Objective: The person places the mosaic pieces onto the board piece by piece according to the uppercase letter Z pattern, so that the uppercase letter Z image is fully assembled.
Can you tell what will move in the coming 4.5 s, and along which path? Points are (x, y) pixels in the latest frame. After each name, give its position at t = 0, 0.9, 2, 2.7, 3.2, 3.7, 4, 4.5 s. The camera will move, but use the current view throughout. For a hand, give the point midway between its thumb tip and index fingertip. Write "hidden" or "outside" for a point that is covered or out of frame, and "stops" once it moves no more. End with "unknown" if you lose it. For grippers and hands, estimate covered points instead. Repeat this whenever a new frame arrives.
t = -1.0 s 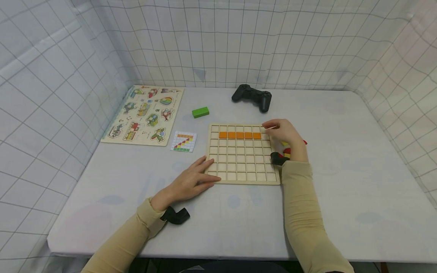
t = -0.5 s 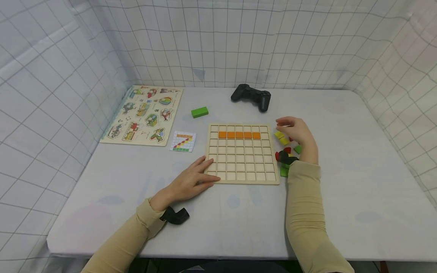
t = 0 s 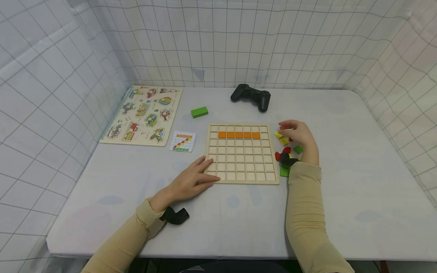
yellow square tile: (278, 135) (277, 134) (277, 134) (277, 134) (276, 133) (265, 135) (259, 139) (257, 142)
right hand: (272, 127) (271, 131) (271, 133) (271, 133) (270, 133) (260, 132) (254, 135) (252, 138)

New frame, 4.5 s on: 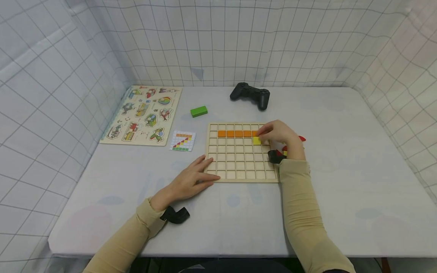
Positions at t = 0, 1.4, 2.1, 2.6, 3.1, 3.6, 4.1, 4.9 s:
yellow square tile: (283, 140) (283, 140) (282, 139) (282, 138) (283, 138) (285, 137) (265, 134) (247, 143)
right hand: (251, 136) (276, 129) (275, 134) (275, 136) (276, 137) (275, 138) (257, 132) (240, 141)

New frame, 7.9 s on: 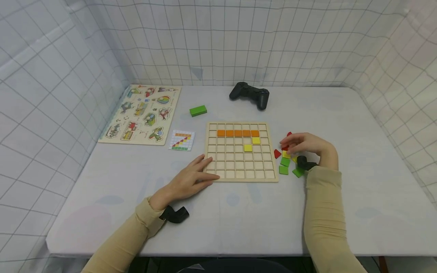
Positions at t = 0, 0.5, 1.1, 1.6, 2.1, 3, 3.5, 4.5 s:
yellow square tile: (285, 154) (285, 154) (285, 153) (285, 152) (285, 152) (261, 148) (241, 154) (239, 156)
right hand: (276, 149) (277, 153) (278, 153) (277, 153) (278, 153) (254, 145) (235, 152) (256, 137)

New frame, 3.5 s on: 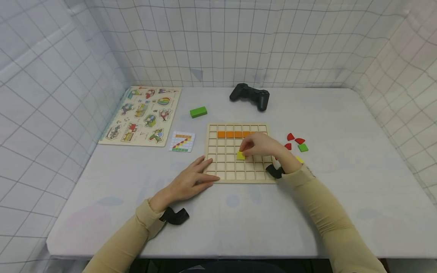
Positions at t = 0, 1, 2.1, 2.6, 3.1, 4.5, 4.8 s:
right hand: (235, 153) (257, 138) (286, 141) (287, 145) (287, 151) (289, 160) (289, 160)

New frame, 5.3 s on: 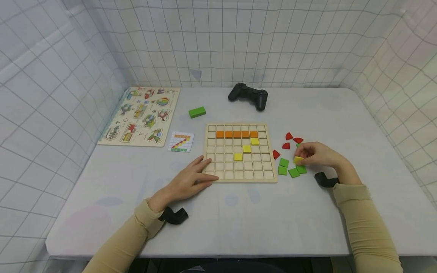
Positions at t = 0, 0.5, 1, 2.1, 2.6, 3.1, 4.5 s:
yellow square tile: (298, 159) (280, 151) (241, 154) (229, 165) stops
right hand: (289, 161) (274, 151) (237, 153) (223, 160) (244, 134) (275, 117) (294, 126)

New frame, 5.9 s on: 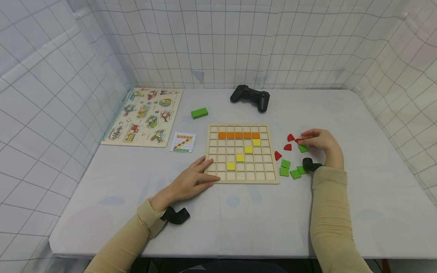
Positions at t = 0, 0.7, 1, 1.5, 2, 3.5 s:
red quarter-circle tile: (298, 140) (298, 137) (286, 128) (255, 132) (249, 142) (248, 143)
right hand: (292, 138) (291, 138) (281, 127) (250, 130) (244, 138) (278, 118)

